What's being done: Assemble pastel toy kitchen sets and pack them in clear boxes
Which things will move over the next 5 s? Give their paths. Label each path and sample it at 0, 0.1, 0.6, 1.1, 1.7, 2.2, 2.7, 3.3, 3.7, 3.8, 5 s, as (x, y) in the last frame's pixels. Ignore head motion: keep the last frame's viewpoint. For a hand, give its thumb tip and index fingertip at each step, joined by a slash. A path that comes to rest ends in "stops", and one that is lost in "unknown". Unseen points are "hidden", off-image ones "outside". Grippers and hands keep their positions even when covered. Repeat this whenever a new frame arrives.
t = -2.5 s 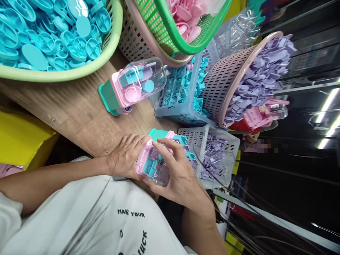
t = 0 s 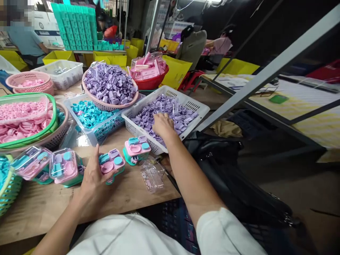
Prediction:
pink and teal toy kitchen set: (111, 164) (110, 164) (99, 158) (103, 162) (107, 166) (121, 172) (121, 172) (120, 174) (120, 173) (120, 173) (113, 178)
clear plastic cover: hidden hidden (125, 173) (130, 185) (131, 186) (113, 171) (115, 172) (113, 174) (114, 173) (116, 172) (111, 166)
left hand: (115, 169)/(100, 144) (113, 168)/(96, 145) (106, 161)/(85, 144) (111, 168)/(91, 148) (112, 184)/(97, 150) (127, 186)/(107, 157) (127, 186)/(109, 160) (126, 186)/(111, 162) (125, 186)/(109, 161) (125, 186)/(109, 160) (111, 164)/(109, 147)
right hand: (155, 126)/(152, 123) (153, 123)/(151, 123) (138, 175)/(139, 177) (140, 205)/(129, 185) (137, 202)/(118, 177) (113, 185)/(94, 160) (116, 185)/(97, 162) (113, 187)/(97, 164) (115, 188)/(99, 161) (117, 190)/(103, 159) (110, 187)/(108, 151)

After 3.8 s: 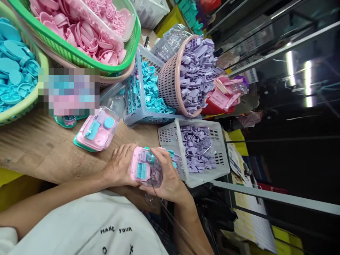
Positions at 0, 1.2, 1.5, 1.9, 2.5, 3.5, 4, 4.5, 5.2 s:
pink and teal toy kitchen set: (141, 165) (189, 203) (189, 203) (189, 203) (189, 203) (149, 164) (142, 163) (141, 166) (144, 168)
clear plastic cover: (151, 169) (171, 172) (185, 177) (182, 176) (283, 158) (275, 154) hidden hidden hidden
clear plastic cover: (169, 190) (169, 190) (169, 190) (169, 190) (169, 190) (169, 190) (164, 187) (156, 183) (151, 180)
left hand: (140, 180)/(140, 146) (208, 192)/(197, 158) (220, 201)/(194, 182) (217, 197)/(192, 182) (202, 163)/(192, 142) (135, 179)/(155, 139) (131, 176)/(144, 137) (134, 181)/(137, 149) (135, 182)/(139, 147)
right hand: (140, 185)/(152, 149) (158, 194)/(200, 167) (163, 191)/(219, 166) (161, 191)/(211, 163) (255, 162)/(312, 148) unknown

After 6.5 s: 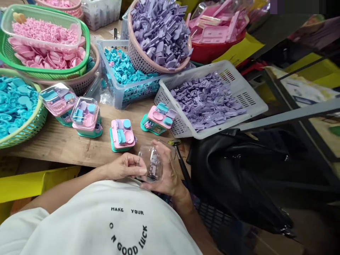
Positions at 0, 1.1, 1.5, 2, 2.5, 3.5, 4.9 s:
pink and teal toy kitchen set: (122, 135) (126, 139) stops
clear plastic cover: (150, 164) (113, 135) stops
left hand: (147, 171)/(141, 175) (129, 156)/(119, 122) (129, 157)/(119, 122) (129, 156)/(119, 122) (129, 155)/(119, 122) (130, 156)/(120, 124) (129, 157)/(121, 125)
right hand: (141, 188)/(159, 147) (118, 151)/(108, 122) (117, 151)/(107, 121) (120, 151)/(108, 124) (121, 151)/(110, 123) (121, 149)/(105, 126) (120, 147)/(105, 124)

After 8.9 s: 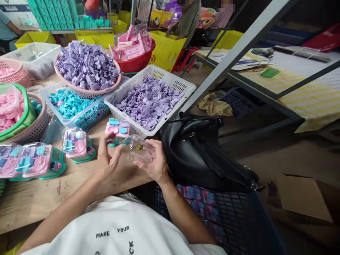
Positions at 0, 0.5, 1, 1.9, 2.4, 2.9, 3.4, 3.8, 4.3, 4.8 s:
clear plastic cover: (138, 150) (168, 76) hidden hidden hidden hidden hidden hidden hidden hidden
clear plastic cover: (150, 91) (150, 91) (157, 88) (103, 132) (101, 133) (165, 74) hidden hidden hidden hidden
clear plastic cover: hidden hidden hidden (150, 89) (150, 89) (150, 89) (144, 86) (112, 111) (108, 123) (113, 135)
left hand: (120, 143)/(114, 131) (122, 133)/(116, 115) (118, 131)/(114, 121) (115, 140)/(111, 121) (111, 134)/(114, 138) (120, 132)/(120, 121) (112, 121)/(111, 114) (101, 106)/(103, 112) (97, 112)/(99, 122) (97, 125)/(100, 137)
right hand: (133, 163)/(145, 142) (162, 82)/(176, 72) (155, 100)/(155, 100) (125, 133)/(126, 116) (128, 137)/(123, 118) (163, 83)/(173, 66) (142, 82)/(139, 92) (123, 104)/(127, 106) (120, 113)/(126, 117) (128, 109)/(131, 123)

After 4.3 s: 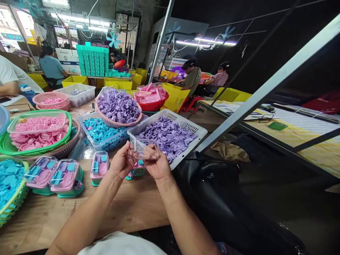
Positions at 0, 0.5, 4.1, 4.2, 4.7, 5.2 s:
clear plastic cover: (140, 150) (148, 162) (31, 141) (87, 161) (150, 201) (158, 213)
left hand: (132, 140)/(132, 148) (137, 152)/(134, 162) (26, 137)/(35, 145) (71, 152)/(79, 162) (122, 159)/(118, 149) (53, 142)/(25, 131)
right hand: (151, 144)/(154, 148) (163, 143)/(160, 154) (97, 171)/(80, 146) (99, 178)/(90, 147) (141, 202)/(146, 177) (159, 223)/(149, 195)

